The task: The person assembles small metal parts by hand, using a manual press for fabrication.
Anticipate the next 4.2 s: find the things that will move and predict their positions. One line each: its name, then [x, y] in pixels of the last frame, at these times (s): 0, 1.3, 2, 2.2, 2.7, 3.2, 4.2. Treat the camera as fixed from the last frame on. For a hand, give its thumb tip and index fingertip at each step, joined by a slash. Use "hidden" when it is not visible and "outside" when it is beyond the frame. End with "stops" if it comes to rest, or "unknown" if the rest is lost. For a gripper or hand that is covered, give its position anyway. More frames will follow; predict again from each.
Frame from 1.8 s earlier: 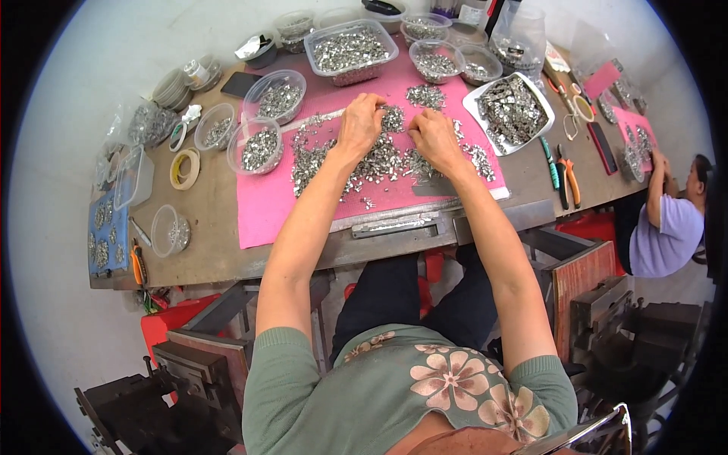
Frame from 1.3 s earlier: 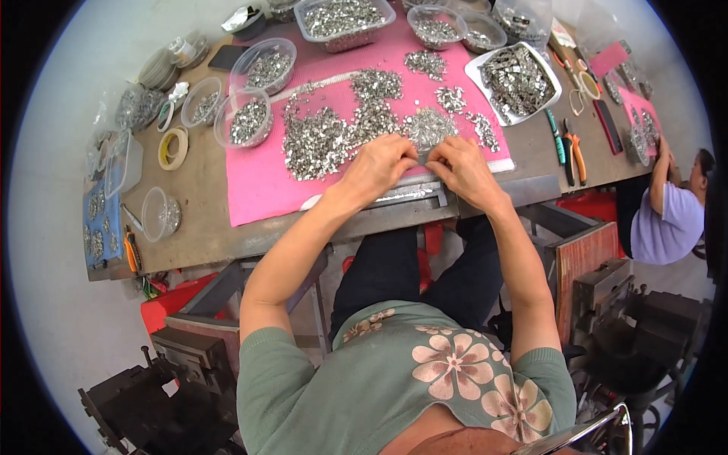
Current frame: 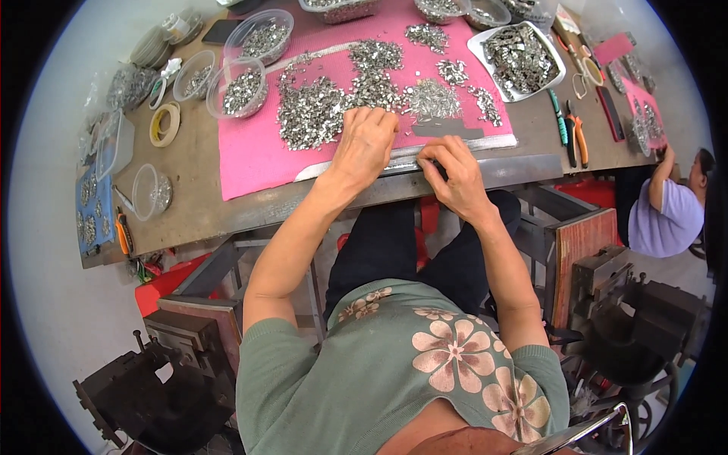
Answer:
left hand: [394, 133]/[394, 129] [400, 93]/[397, 91] [424, 167]/[418, 153] [421, 171]/[413, 147] [397, 178]/[393, 152] [397, 178]/[392, 154] [413, 127]/[415, 116]
right hand: [425, 162]/[426, 157] [417, 139]/[418, 134] [437, 148]/[439, 144] [432, 156]/[436, 152] [418, 163]/[420, 159] [417, 172]/[417, 164] [458, 143]/[455, 134]

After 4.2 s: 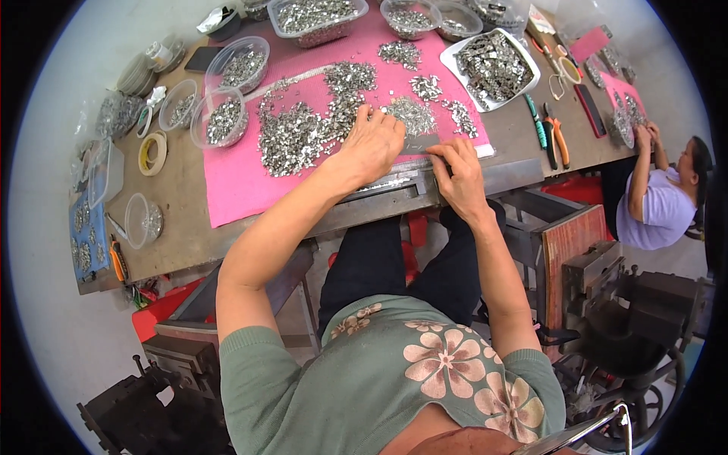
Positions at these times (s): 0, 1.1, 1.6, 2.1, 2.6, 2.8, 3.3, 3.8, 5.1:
long metal jig bar: [389, 184] [379, 186] [378, 184] [383, 183] [377, 185] [378, 185] [381, 184] [383, 185] [361, 189]
left hand: [391, 145]/[392, 134] [366, 158]/[378, 151] [383, 178]/[390, 162] [386, 181]/[393, 161] [391, 193]/[406, 173] [384, 195]/[391, 173] [379, 194]/[383, 172] [379, 195]/[382, 173] [324, 167]/[325, 161]
right hand: [435, 157]/[432, 149] [405, 177]/[410, 174] [404, 183]/[405, 178] [419, 173]/[416, 165] [411, 149]/[413, 145] [409, 142]/[413, 139] [406, 177]/[408, 173] [403, 181]/[401, 177] [360, 160]/[364, 156]

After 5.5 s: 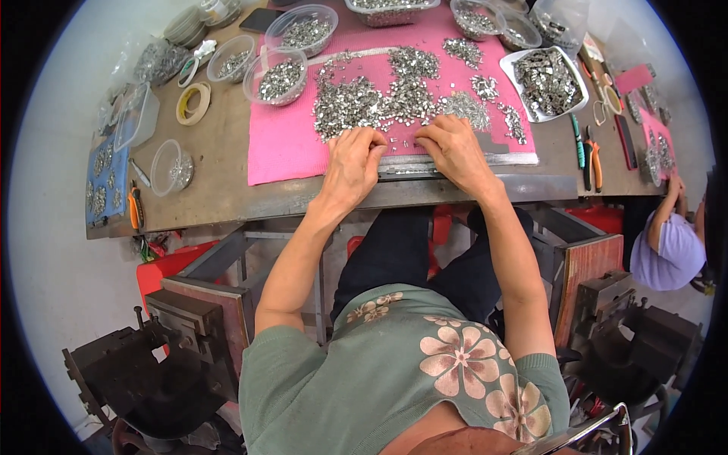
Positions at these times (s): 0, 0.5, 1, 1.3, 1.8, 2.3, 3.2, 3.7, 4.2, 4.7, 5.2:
left hand: [381, 149]/[380, 145] [394, 171]/[393, 165] [398, 176]/[398, 167] [385, 154]/[384, 148] [397, 150]/[395, 145] [407, 173]/[406, 164] [406, 173]/[407, 164] [404, 174]/[406, 164] [402, 171]/[405, 163] [407, 174]/[407, 166] [380, 142]/[380, 135]
right hand: [420, 141]/[423, 139] [417, 145]/[420, 142] [413, 170]/[416, 165] [411, 172]/[413, 166] [412, 145]/[413, 138] [415, 145]/[417, 141] [427, 166]/[429, 159] [422, 169]/[424, 163] [426, 171]/[425, 164] [417, 153]/[414, 148] [398, 142]/[401, 138]

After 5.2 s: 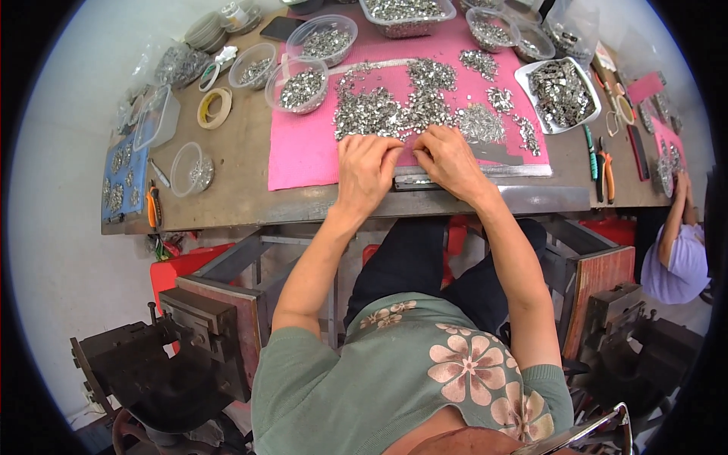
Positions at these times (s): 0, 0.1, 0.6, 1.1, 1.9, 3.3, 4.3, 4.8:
left hand: [397, 152]/[398, 146] [399, 143]/[400, 136] [403, 155]/[401, 151] [399, 153]/[401, 149] [427, 179]/[427, 174] [399, 141]/[399, 136] [398, 143]/[397, 140] [399, 154]/[399, 151]
right hand: [415, 152]/[418, 149] [413, 153]/[416, 150] [435, 152]/[436, 150] [435, 150]/[438, 148] [443, 180]/[446, 175] [428, 136]/[423, 131] [444, 158]/[445, 155] [447, 160]/[447, 155]

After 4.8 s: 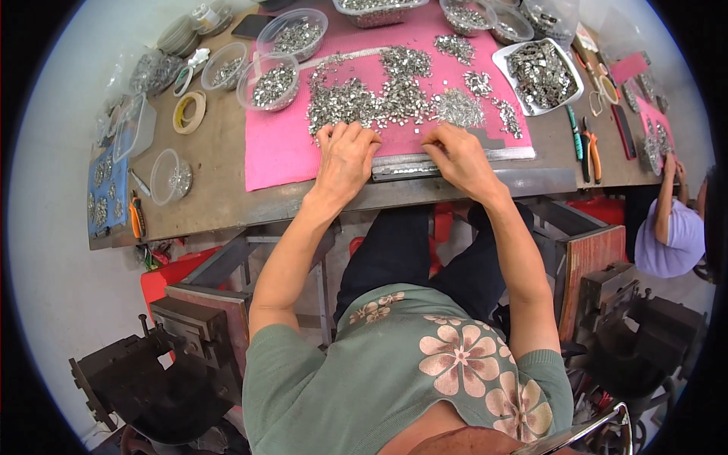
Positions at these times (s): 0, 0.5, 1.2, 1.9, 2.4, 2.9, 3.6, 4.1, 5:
long metal jig bar: [414, 172] [424, 171] [425, 167] [421, 171] [420, 171] [424, 170] [438, 168] [439, 167] [514, 216]
left hand: [377, 145]/[377, 142] [416, 170]/[416, 163] [419, 175]/[421, 166] [368, 101]/[369, 91] [373, 111]/[372, 105] [409, 140]/[416, 134] [424, 166]/[425, 161] [425, 175]/[429, 161] [480, 201]/[489, 181]
right hand: [426, 148]/[426, 143] [435, 168]/[436, 162] [436, 176]/[435, 168] [452, 161]/[450, 155] [451, 161]/[450, 156] [451, 160]/[448, 155] [457, 155]/[452, 149] [456, 156]/[452, 148] [530, 259]/[554, 232]

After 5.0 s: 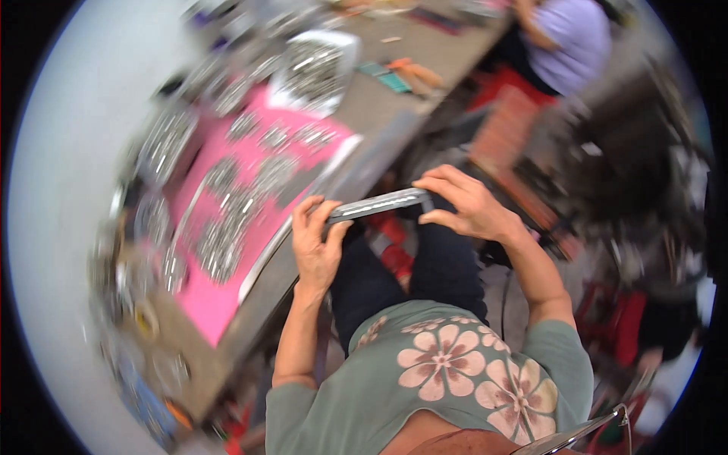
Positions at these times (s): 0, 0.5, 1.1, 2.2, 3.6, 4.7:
long metal jig bar: [379, 206] [547, 158] [555, 162] [549, 150] [540, 167] [309, 226]
large dark press handwheel: [671, 199] [671, 199] [671, 199] [685, 220] stops
left hand: [348, 221]/[336, 203] [532, 128]/[538, 116] [554, 178]/[550, 143] [557, 190]/[556, 141] [532, 175]/[532, 160] [305, 240]/[293, 228]
right hand: [424, 222]/[420, 183] [542, 195]/[563, 190] [661, 312]/[670, 322] [696, 263]/[696, 270] [602, 201]/[616, 177] [325, 226]/[314, 198]

